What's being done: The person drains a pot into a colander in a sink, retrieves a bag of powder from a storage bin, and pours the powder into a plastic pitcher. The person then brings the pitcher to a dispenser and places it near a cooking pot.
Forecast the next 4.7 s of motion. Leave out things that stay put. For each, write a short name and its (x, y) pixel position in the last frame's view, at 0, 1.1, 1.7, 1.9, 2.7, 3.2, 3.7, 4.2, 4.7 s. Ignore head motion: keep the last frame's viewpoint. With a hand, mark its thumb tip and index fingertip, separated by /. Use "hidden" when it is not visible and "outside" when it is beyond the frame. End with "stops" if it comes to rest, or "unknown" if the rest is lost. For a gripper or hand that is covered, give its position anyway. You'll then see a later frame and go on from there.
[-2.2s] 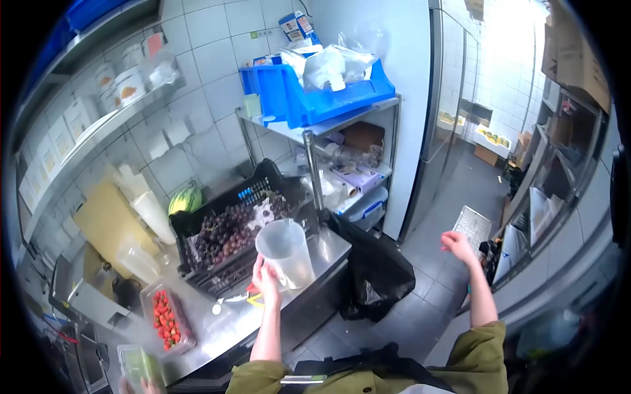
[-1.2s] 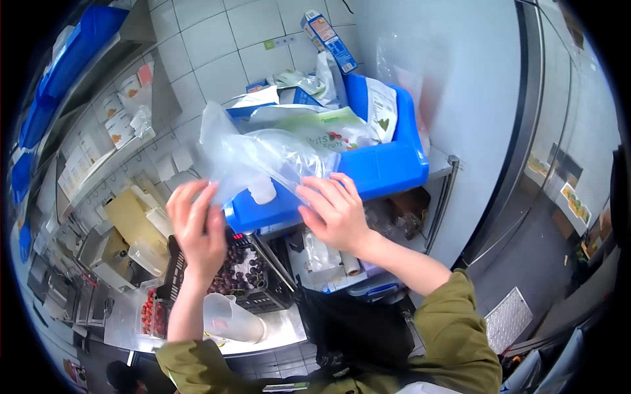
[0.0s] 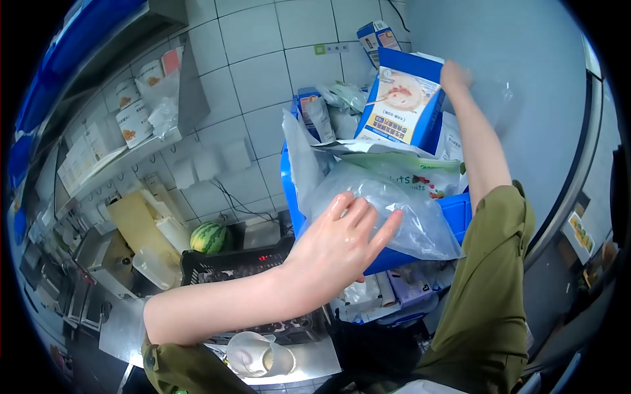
white brown sugar powder pouch: (430, 59) hidden (532, 348) (483, 378) (429, 386) (419, 390) (403, 392) outside (269, 379)
clear plastic bag with white spout: (380, 207) hidden (418, 179) stops
green Nuts & Dry Fruits bag: (409, 174) (454, 190) (454, 190) (454, 190) hidden hidden hidden hidden hidden

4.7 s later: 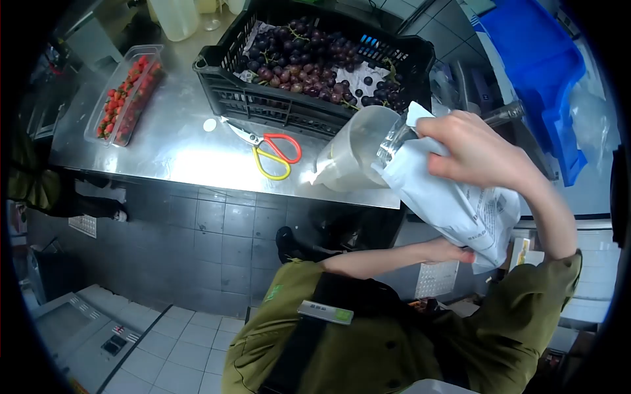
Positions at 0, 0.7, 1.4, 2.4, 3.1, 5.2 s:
white brown sugar powder pouch: (454, 197) (461, 175) (468, 160) (412, 185) (396, 59) (398, 75)
left hand: (473, 263)/(483, 241) (525, 207)/(534, 199) (551, 193)/(565, 183) (456, 262)/(455, 241) (424, 57)/(412, 30) unknown
right hand: (442, 160)/(438, 144) (391, 131)/(382, 114) (386, 142)/(384, 127) (515, 225)/(525, 202) unknown

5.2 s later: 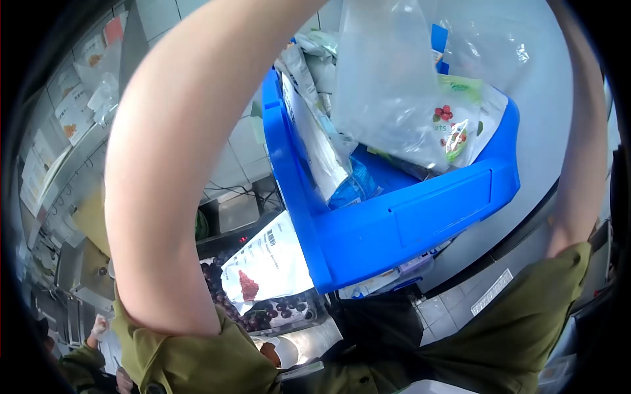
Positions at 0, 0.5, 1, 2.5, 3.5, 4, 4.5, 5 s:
clear plastic bag with white spout: hidden hidden outside (76, 77) (78, 80) (60, 65) (33, 129) hidden
white can with yellow food label: (75, 113) (75, 113) (75, 113) (63, 122) (56, 142) stops

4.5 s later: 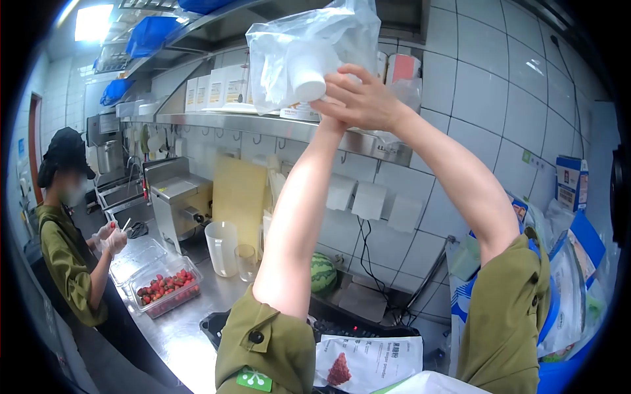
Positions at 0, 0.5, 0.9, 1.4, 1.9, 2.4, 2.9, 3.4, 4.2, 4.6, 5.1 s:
clear plastic bag with white spout: (311, 54) (320, 35) (364, 55) (369, 62) (381, 60) (384, 80) (389, 98) (384, 85) (372, 84) (368, 81) (371, 92)
left hand: (366, 96)/(363, 75) (365, 96)/(360, 78) (348, 112)/(353, 112) (350, 119)/(356, 118) (388, 86)/(381, 48) (360, 78)/(370, 77) (386, 82)/(387, 63) (310, 74)/(294, 61) (324, 98)/(283, 67) (335, 92)/(322, 70) (376, 102)/(361, 89)
right hand: (335, 103)/(323, 102) (316, 65)/(281, 58) (373, 54)/(377, 31) (377, 31)/outside (399, 16)/(391, 19) (406, 67)/(411, 36) (403, 74)/(400, 77) (361, 104)/(374, 88) (376, 109)/(346, 96) (374, 111)/(351, 98) (392, 99)/(386, 93)

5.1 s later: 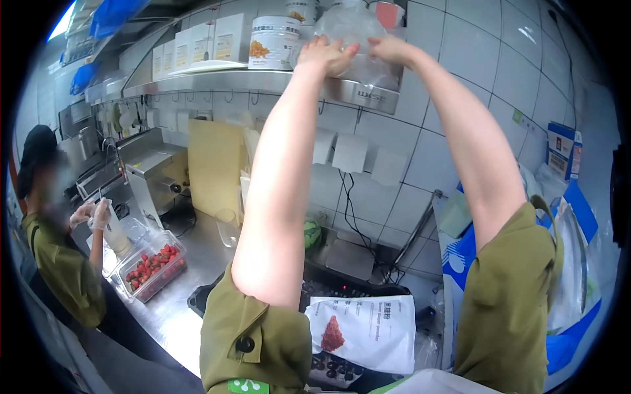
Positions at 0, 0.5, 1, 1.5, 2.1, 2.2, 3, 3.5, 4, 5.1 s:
clear plastic bag with white spout: (350, 39) (350, 43) (350, 31) (356, 41) (361, 28) (355, 30) (355, 33) (362, 52) (378, 37) (378, 37)
large white and green matcha pouch: (569, 271) (569, 271) (569, 271) (569, 271) (569, 271) (569, 271) (569, 271) (569, 271) (569, 271) (581, 278)

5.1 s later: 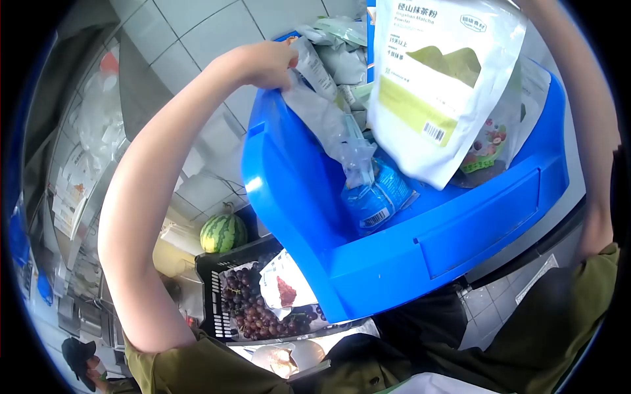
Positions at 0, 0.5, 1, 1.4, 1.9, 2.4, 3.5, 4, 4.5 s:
large white and green matcha pouch: (439, 84) (374, 75) (385, 114) (396, 171) (306, 168) (321, 160) (325, 184) stops
green Nuts & Dry Fruits bag: (491, 138) (491, 138) (491, 138) (491, 138) (491, 138) (446, 119) (439, 184) (427, 182) (409, 192)
blue oatmeal box: (417, 30) (417, 30) (417, 30) (417, 30) (417, 30) (417, 30) (409, 66) outside (281, 24)
small blue packet with sealing clip: (378, 197) (378, 197) (387, 189) (397, 181) (410, 170) (385, 189) hidden hidden hidden
left hand: (288, 81)/(285, 68) (286, 55)/(284, 49) unknown
right hand: outside (334, 14)/(347, 15) unknown

